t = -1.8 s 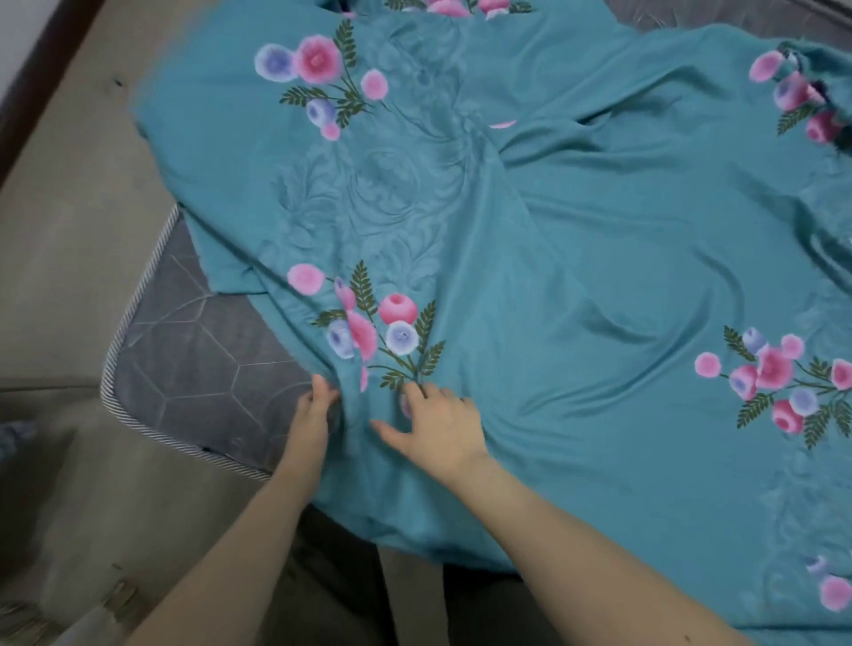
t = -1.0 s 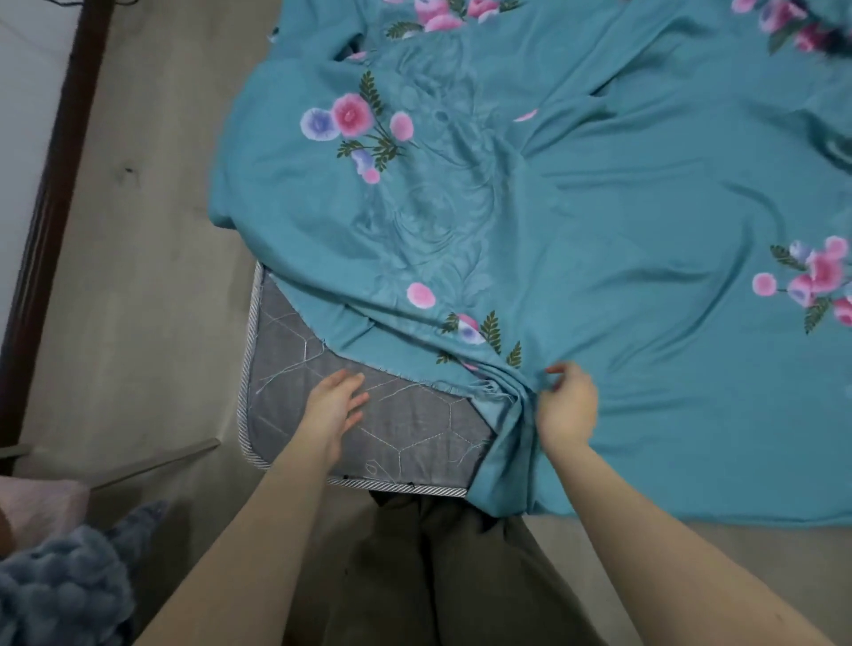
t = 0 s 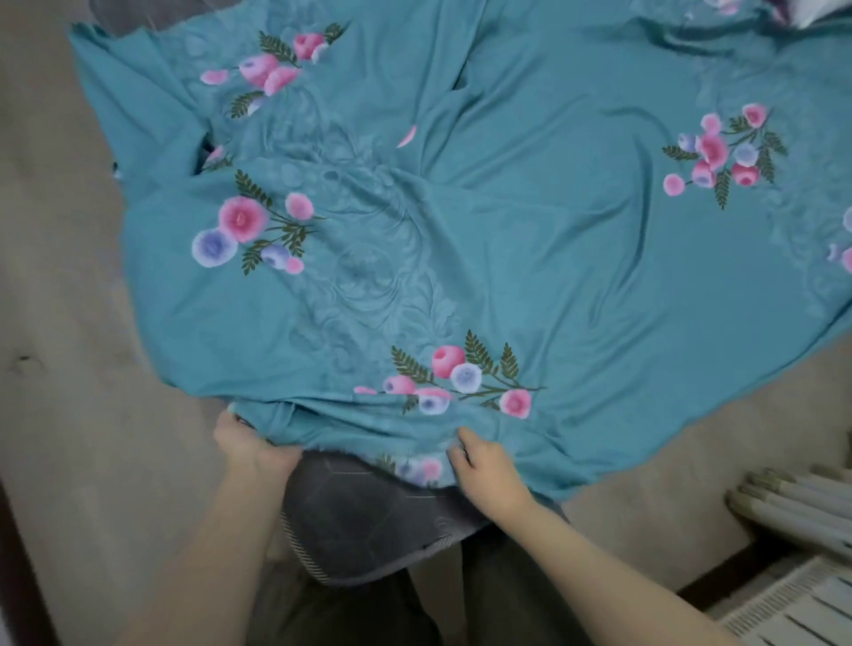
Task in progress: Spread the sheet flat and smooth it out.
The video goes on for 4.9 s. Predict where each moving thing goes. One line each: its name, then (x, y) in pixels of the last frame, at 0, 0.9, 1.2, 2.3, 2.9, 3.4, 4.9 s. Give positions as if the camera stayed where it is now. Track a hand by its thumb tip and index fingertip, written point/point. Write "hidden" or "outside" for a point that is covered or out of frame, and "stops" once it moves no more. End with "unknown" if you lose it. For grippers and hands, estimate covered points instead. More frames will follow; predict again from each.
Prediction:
teal floral bed sheet: (453, 220) (468, 246) (437, 241) (389, 314) (381, 313) (378, 291) (385, 207)
left hand: (262, 389)/(276, 363) (309, 334)/(309, 343) (279, 314)/(282, 315) (138, 315)/(188, 329) (90, 379)/(116, 365) (100, 386)/(82, 365) (130, 169)/(154, 190)
right hand: (450, 445)/(460, 454) (462, 529)/(456, 508) (512, 535)/(510, 545) outside outside (329, 583)/(350, 581) (204, 269)/(227, 275)

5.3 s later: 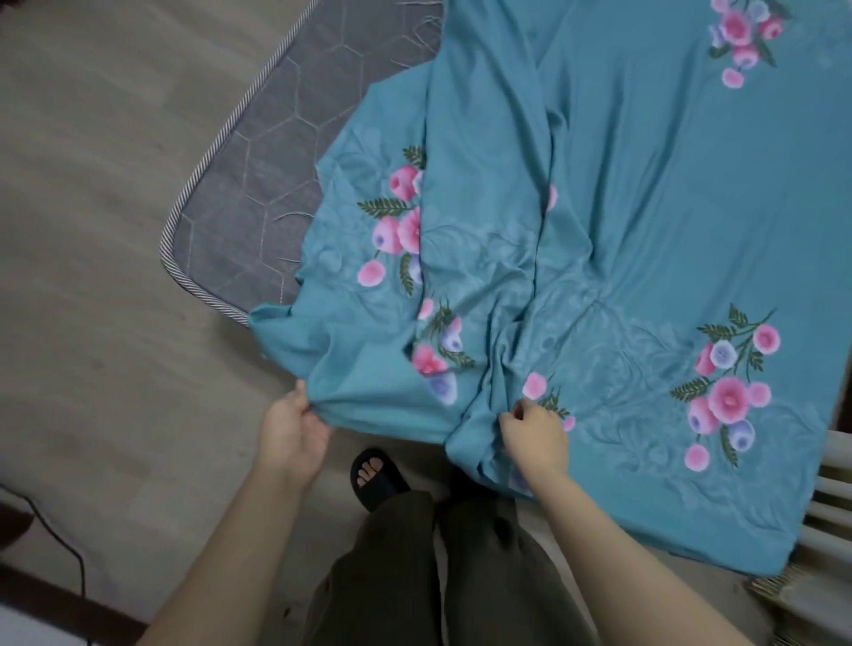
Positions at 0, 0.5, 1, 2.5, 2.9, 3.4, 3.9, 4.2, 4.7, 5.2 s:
teal floral bed sheet: (586, 253) (581, 200) (584, 199) (441, 212) (429, 211) (439, 191) (437, 161) (424, 132) (403, 82) (499, 152)
left hand: (320, 386)/(332, 363) (169, 326)/(136, 358) (336, 285)/(316, 271) (145, 125)/(152, 130) (86, 160)/(100, 165) (98, 141)/(79, 146) (161, 192)/(168, 164) (158, 235)/(187, 244) (87, 126)/(124, 130) (170, 25)/(193, 38)
right hand: (506, 419)/(513, 430) (499, 372)/(512, 365) (428, 343)/(420, 334) (233, 303)/(246, 321) (157, 312)/(181, 314) (185, 362)/(189, 372) (262, 249)/(316, 232) (216, 179)/(240, 195) (146, 161)/(164, 163) (294, 260)/(302, 284)

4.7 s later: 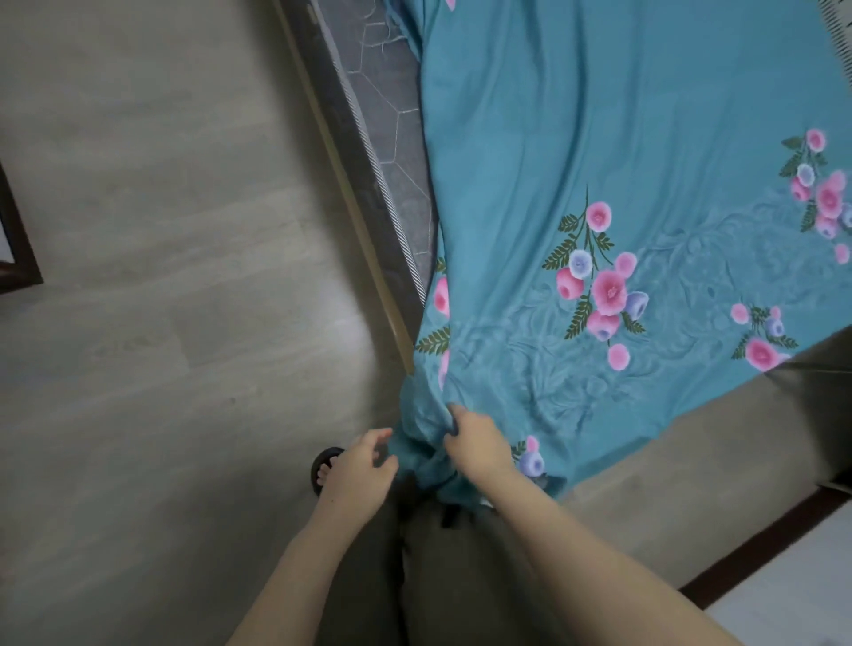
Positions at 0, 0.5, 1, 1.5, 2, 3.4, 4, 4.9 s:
teal floral bed sheet: (619, 213) (631, 182) (611, 100) (585, 38) outside (559, 104) (552, 133) (557, 98)
left hand: (391, 459)/(390, 432) (363, 328)/(376, 317) (416, 132)/(417, 146) outside outside (405, 108)/(419, 108) (397, 201)/(393, 204) (413, 417)/(416, 393)
right hand: (449, 435)/(443, 422) (594, 389)/(598, 396) (463, 207)/(472, 196) (468, 211)/(470, 210) (380, 48)/(395, 52) (415, 282)/(445, 262) (489, 355)/(494, 359) (560, 340)/(542, 351)

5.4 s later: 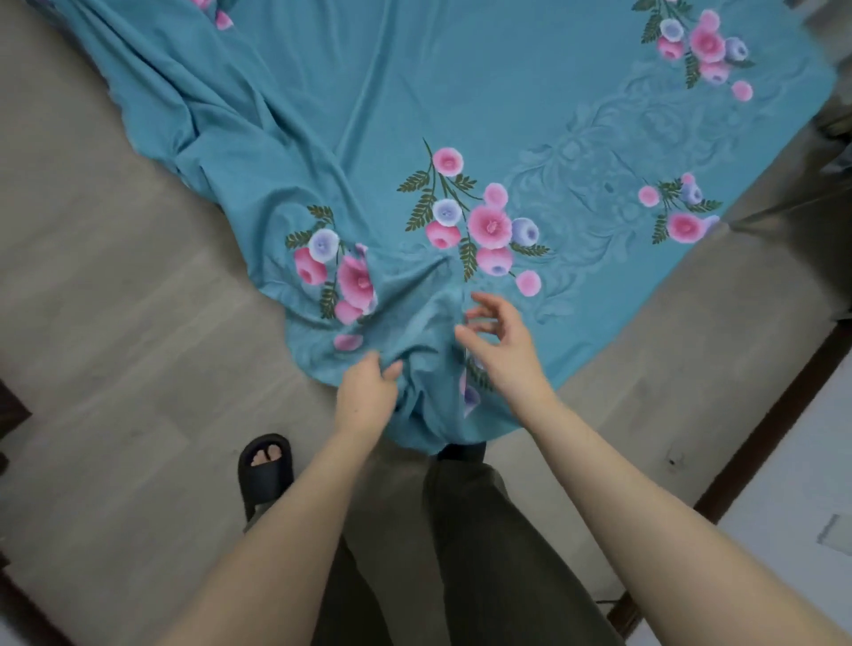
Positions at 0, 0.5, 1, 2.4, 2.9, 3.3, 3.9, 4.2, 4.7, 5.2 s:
teal floral bed sheet: (439, 160) (459, 172) (488, 134) outside outside outside (723, 13) (580, 189) (483, 266) (493, 212)
left hand: (395, 362)/(382, 376) (392, 358)/(390, 362) (522, 555)/(483, 496) (811, 481)/(770, 431) outside/(823, 240) (702, 132)/(694, 125) (463, 307)/(446, 275) (341, 433)/(368, 419) (332, 495)/(332, 498) (397, 440)/(378, 442)
right hand: (458, 331)/(471, 304) (437, 440)/(457, 443) (468, 491)/(482, 511) outside outside outside (728, 453)/(696, 456) (540, 536)/(512, 527) (466, 582)/(423, 572) (539, 363)/(549, 329)

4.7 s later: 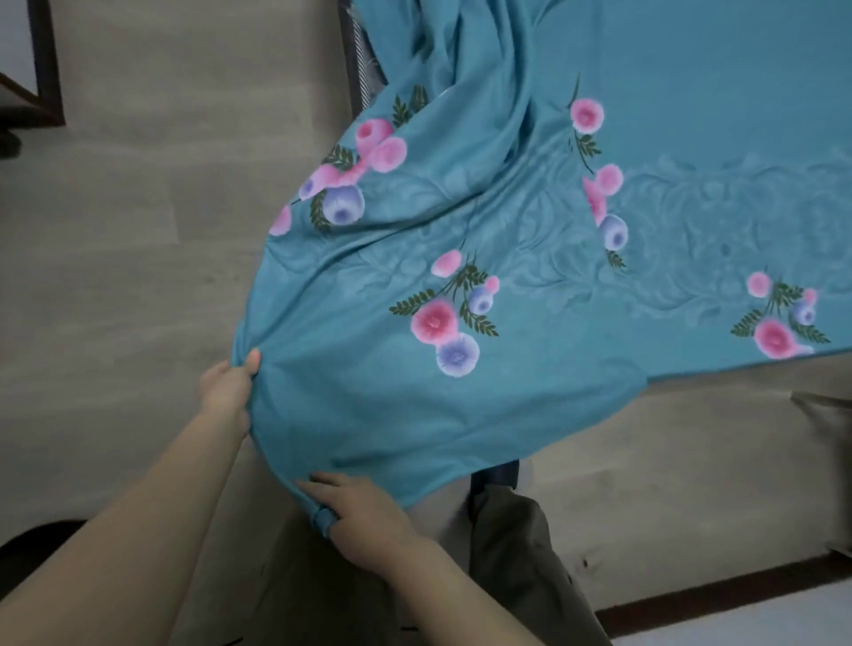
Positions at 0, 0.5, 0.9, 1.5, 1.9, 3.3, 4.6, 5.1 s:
teal floral bed sheet: (559, 213) (601, 181) (631, 173) (638, 183) (610, 172) outside outside outside
left hand: (262, 350)/(260, 356) (355, 340)/(337, 333) (396, 336)/(391, 345) (356, 370)/(356, 379) (390, 400)/(392, 383) (370, 0)/(376, 10) outside outside
right hand: (327, 510)/(295, 473) (540, 363)/(573, 338) (529, 358)/(538, 367) (440, 403)/(442, 390) (431, 378)/(436, 330) (440, 16)/(481, 25) outside outside

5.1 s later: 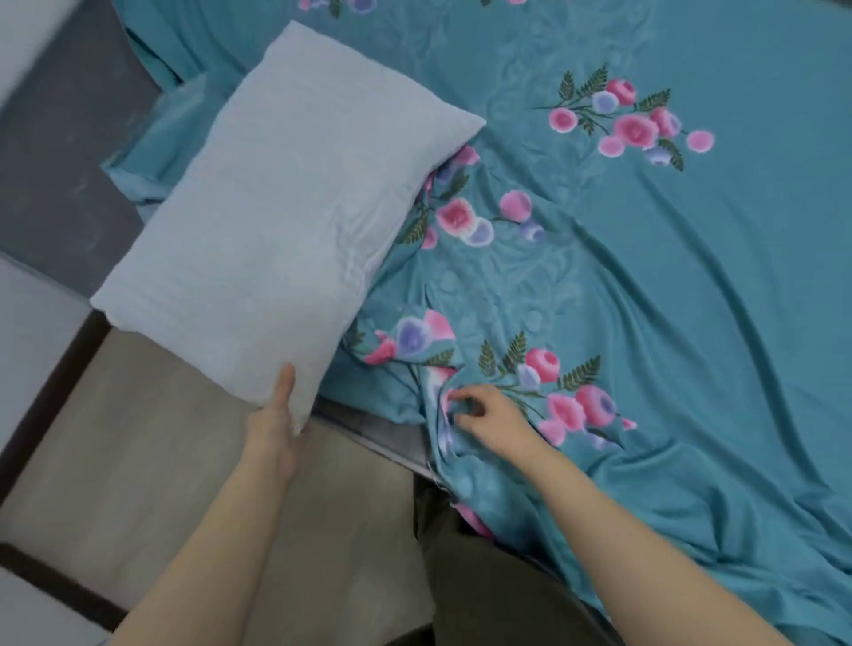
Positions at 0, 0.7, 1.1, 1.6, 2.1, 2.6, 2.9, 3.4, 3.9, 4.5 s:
teal floral bed sheet: (626, 280) (497, 134) (497, 134) (381, 177) (315, 199) (272, 216) (257, 214) (237, 204) (74, 114) outside
white pillow: (286, 220) (252, 70) outside (451, 32) stops
left hand: (295, 366)/(301, 370) (243, 83)/(220, 69) (239, 4)/(242, 11) (134, 188)/(131, 187) outside (117, 232)/(123, 250) (59, 251)/(81, 237) outside outside outside
right hand: (460, 423)/(450, 401) (328, 104)/(339, 62) (335, 31)/(382, 13) (304, 308)/(316, 291) (209, 335)/(213, 333) (110, 368)/(74, 345) (99, 365)/(134, 324) (124, 414)/(125, 389) outside/(18, 409) outside/(22, 355)

